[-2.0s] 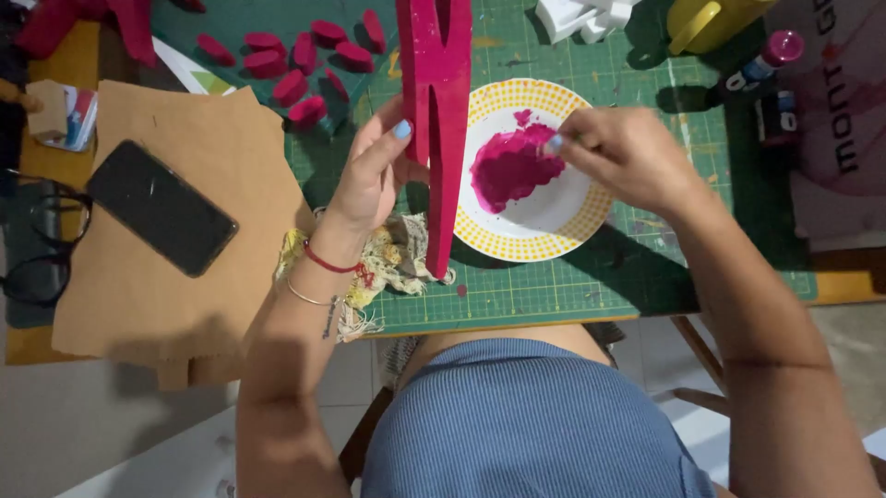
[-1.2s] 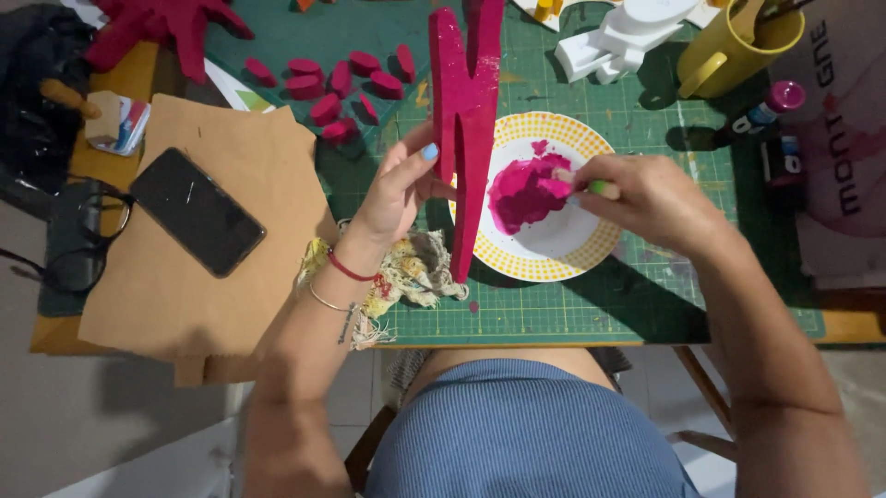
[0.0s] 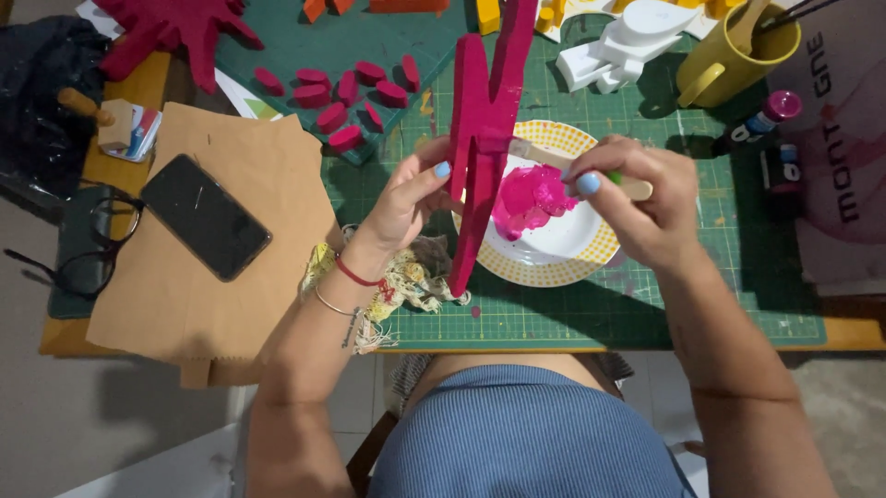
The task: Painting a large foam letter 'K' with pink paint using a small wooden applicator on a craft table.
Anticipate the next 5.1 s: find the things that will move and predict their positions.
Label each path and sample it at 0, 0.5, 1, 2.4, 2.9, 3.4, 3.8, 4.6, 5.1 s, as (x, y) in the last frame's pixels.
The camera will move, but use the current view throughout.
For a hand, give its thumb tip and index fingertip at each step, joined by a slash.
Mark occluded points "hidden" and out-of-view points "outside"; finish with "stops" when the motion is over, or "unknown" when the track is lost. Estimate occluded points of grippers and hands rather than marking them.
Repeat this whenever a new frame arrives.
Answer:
large pink foam cutout: (486, 125) (489, 125) (487, 122) (480, 118) (476, 115) (476, 116) (480, 119) (462, 110) (461, 107)
wooden-handled paintbrush: (568, 166) (596, 153) (590, 169) (534, 207) (535, 213) (565, 181) (562, 184) (567, 197) (564, 198)
left hand: (451, 164)/(474, 136) (451, 170)/(474, 140) (456, 170)/(477, 141) (449, 163)/(472, 127) (449, 160)/(472, 122) (444, 161)/(467, 123) (450, 166)/(468, 131) (436, 155)/(459, 116) (438, 157)/(456, 116)
right hand: (573, 174)/(559, 176) (619, 154)/(604, 167) (615, 179)/(597, 187) (548, 221)/(534, 223) (551, 229)/(533, 230) (579, 188)/(565, 195) (579, 188)/(570, 201) (584, 214)/(565, 212) (579, 202)/(566, 212)

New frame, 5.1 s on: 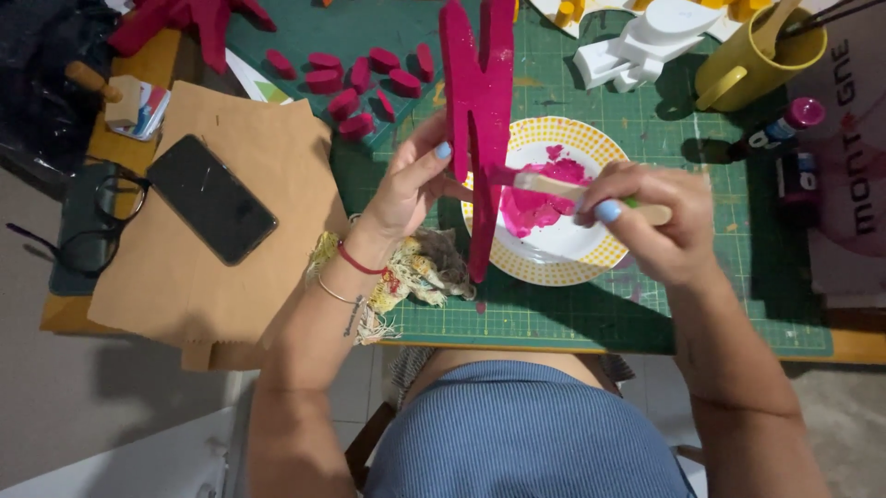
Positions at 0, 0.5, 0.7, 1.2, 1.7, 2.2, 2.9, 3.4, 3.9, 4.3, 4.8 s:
large pink foam cutout: (479, 97) (455, 73) (461, 77) (464, 80) (446, 68) (440, 70) (435, 70) (478, 90) (508, 121) (510, 123) (518, 134)
wooden-handled paintbrush: (581, 195) (600, 177) (577, 191) (572, 203) (588, 190) (555, 173) (595, 154) (553, 215) (602, 176) (588, 179) (628, 159)
left hand: (453, 147)/(473, 107) (434, 133)/(448, 90) (439, 133)/(454, 92) (443, 137)/(456, 92) (428, 131)/(439, 84) (429, 131)/(445, 86) (422, 128)/(437, 88) (449, 141)/(463, 103) (467, 157)/(486, 118) (473, 159)/(490, 118) (478, 162)/(497, 122)
right hand: (598, 200)/(583, 210) (621, 196)/(603, 184) (582, 208)/(575, 206) (578, 221)/(569, 219) (602, 215)/(596, 198) (604, 142)/(566, 172) (631, 133)/(615, 147) (574, 216)/(547, 215) (643, 165)/(605, 178) (622, 182)/(586, 184) (680, 147)/(629, 159)

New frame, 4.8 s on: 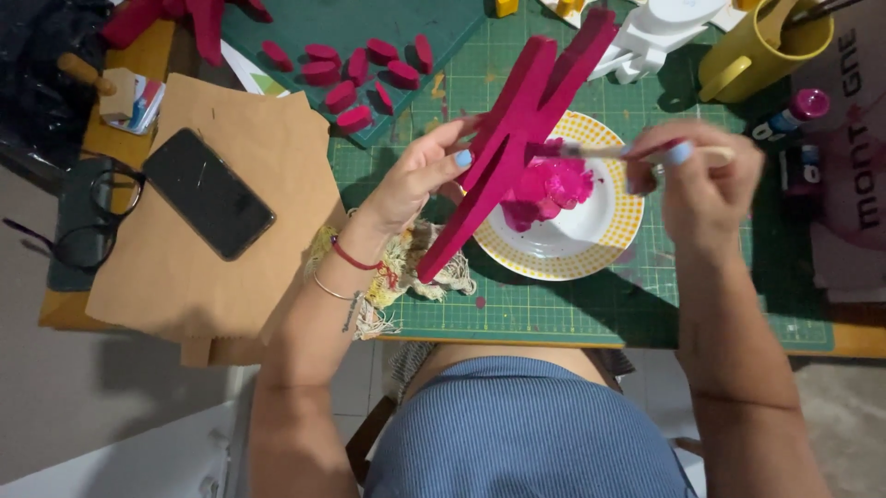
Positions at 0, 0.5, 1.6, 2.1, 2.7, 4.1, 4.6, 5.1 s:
large pink foam cutout: (518, 127) (510, 128) (527, 159) (528, 156) (528, 159) (406, 77) (403, 65) (420, 69)
wooden-handled paintbrush: (630, 152) (578, 155) (699, 114) (628, 162) (650, 171) (602, 180) (599, 186) (567, 182)
left hand: (478, 155)/(496, 115) (475, 161)/(492, 123) (477, 178)/(499, 139) (473, 178)/(488, 134) (472, 175)/(498, 136) (420, 134)/(432, 98) (416, 129)/(424, 90) (414, 114)/(421, 76)
right hand: (683, 139)/(631, 151) (620, 162)/(594, 164) (741, 106)/(698, 106) (655, 154)/(628, 161) (682, 154)/(654, 169) (621, 204)/(599, 193) (614, 195)/(600, 204) (560, 187)/(555, 182)

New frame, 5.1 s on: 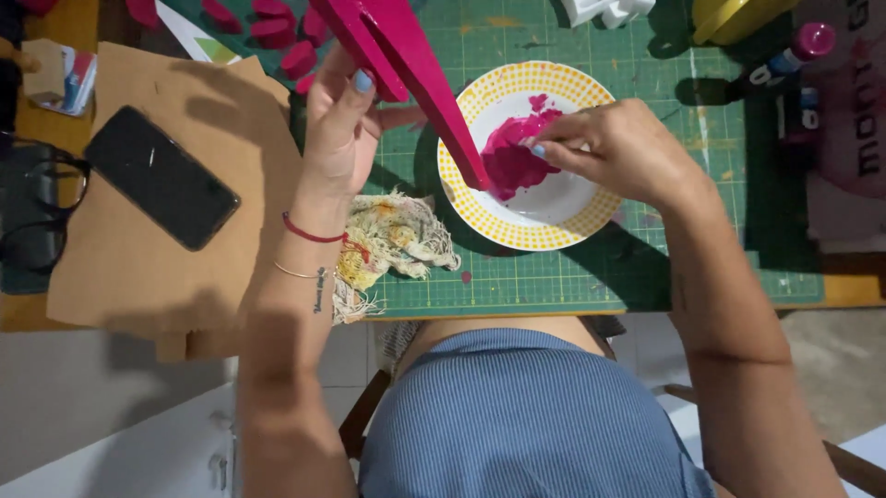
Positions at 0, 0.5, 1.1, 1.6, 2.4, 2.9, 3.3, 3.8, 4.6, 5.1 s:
large pink foam cutout: (377, 21) (387, 19) (376, 8) (386, 13) (381, 8) (367, 2) (367, 0) outside stops
wooden-handled paintbrush: (551, 144) (566, 158) (591, 130) (558, 152) (551, 162) (567, 141) (578, 144) (579, 145) (575, 149) (572, 151)
right hand: (543, 150)/(538, 144) (562, 155)/(569, 166) (624, 124)/(603, 137) (583, 146)/(566, 165) (574, 159)/(560, 177) (596, 152)/(574, 138) (601, 160)/(587, 149) (601, 148)/(592, 150) (595, 152)/(587, 152) (593, 155)/(584, 153)

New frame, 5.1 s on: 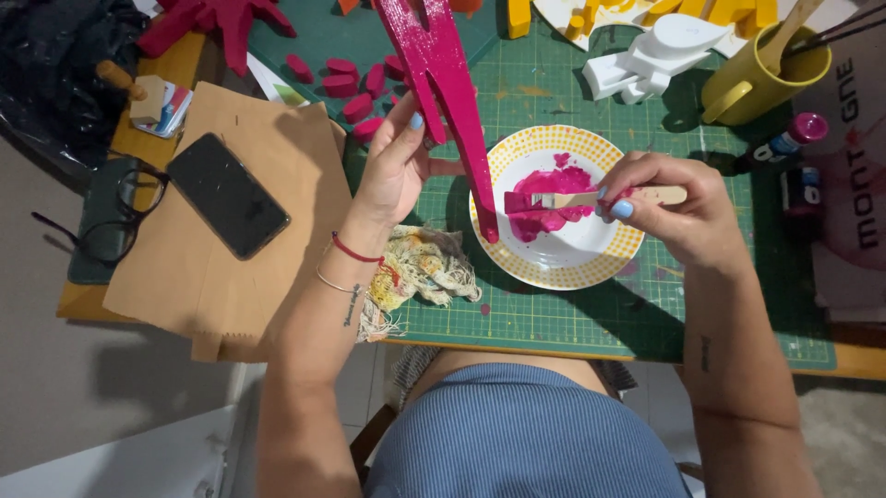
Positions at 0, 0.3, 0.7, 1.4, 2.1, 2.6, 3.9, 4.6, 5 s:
large pink foam cutout: (431, 61) (430, 61) (412, 51) (419, 58) (415, 57) (412, 52) (414, 54) (404, 56) (405, 55)
wooden-handled paintbrush: (595, 198) (595, 198) (604, 182) (558, 196) (580, 194) (577, 182) (591, 173) stops
left hand: (428, 121)/(440, 81) (427, 121)/(437, 81) (408, 108)/(420, 71) (413, 115)/(425, 71) (413, 113)/(422, 69) (416, 115)/(423, 69) (408, 109)/(421, 69) (409, 108)/(415, 68) (406, 108)/(411, 67)
right hand: (613, 203)/(605, 201) (612, 202)/(605, 200) (629, 188)/(623, 183) (572, 197)/(561, 198) (619, 171)/(583, 183) (621, 152)/(582, 173) (636, 144)/(610, 115) (630, 141)/(603, 159) (621, 140)/(606, 160)

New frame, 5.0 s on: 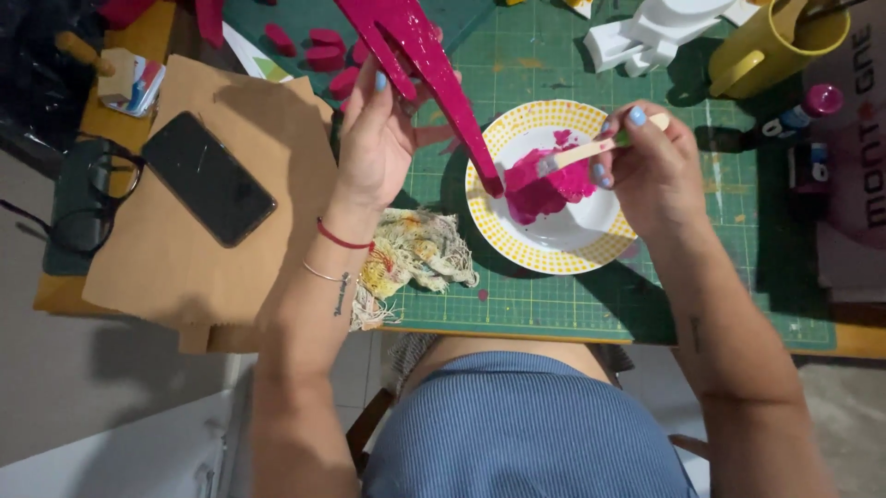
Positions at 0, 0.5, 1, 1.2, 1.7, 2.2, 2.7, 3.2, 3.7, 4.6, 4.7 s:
large pink foam cutout: (392, 22) (391, 27) (392, 27) (391, 29) (400, 32) (413, 36) (384, 36) (376, 42) (388, 45) (414, 55) (414, 56)
wooden-handled paintbrush: (592, 148) (571, 151) (584, 155) (575, 154) (586, 147) (589, 140) (610, 138) (537, 185) (563, 158) (535, 177) (546, 165)
left hand: (395, 82)/(398, 36) (389, 77)/(407, 36) (389, 83)/(388, 38) (386, 82)/(385, 36) (395, 83)/(396, 40) (410, 90)/(413, 43) (382, 69)/(372, 31) (382, 81)/(353, 38) (397, 80)/(375, 37) (420, 91)/(403, 47) (420, 90)/(409, 55)
right hand: (626, 116)/(609, 138) (606, 124)/(591, 136) (620, 127)/(601, 141) (605, 132)/(589, 140) (617, 124)/(599, 136) (632, 118)/(614, 127) (655, 111)/(640, 128) (551, 193)/(542, 189) (587, 154)/(572, 159) (541, 181)/(535, 176) (564, 166)/(555, 166)

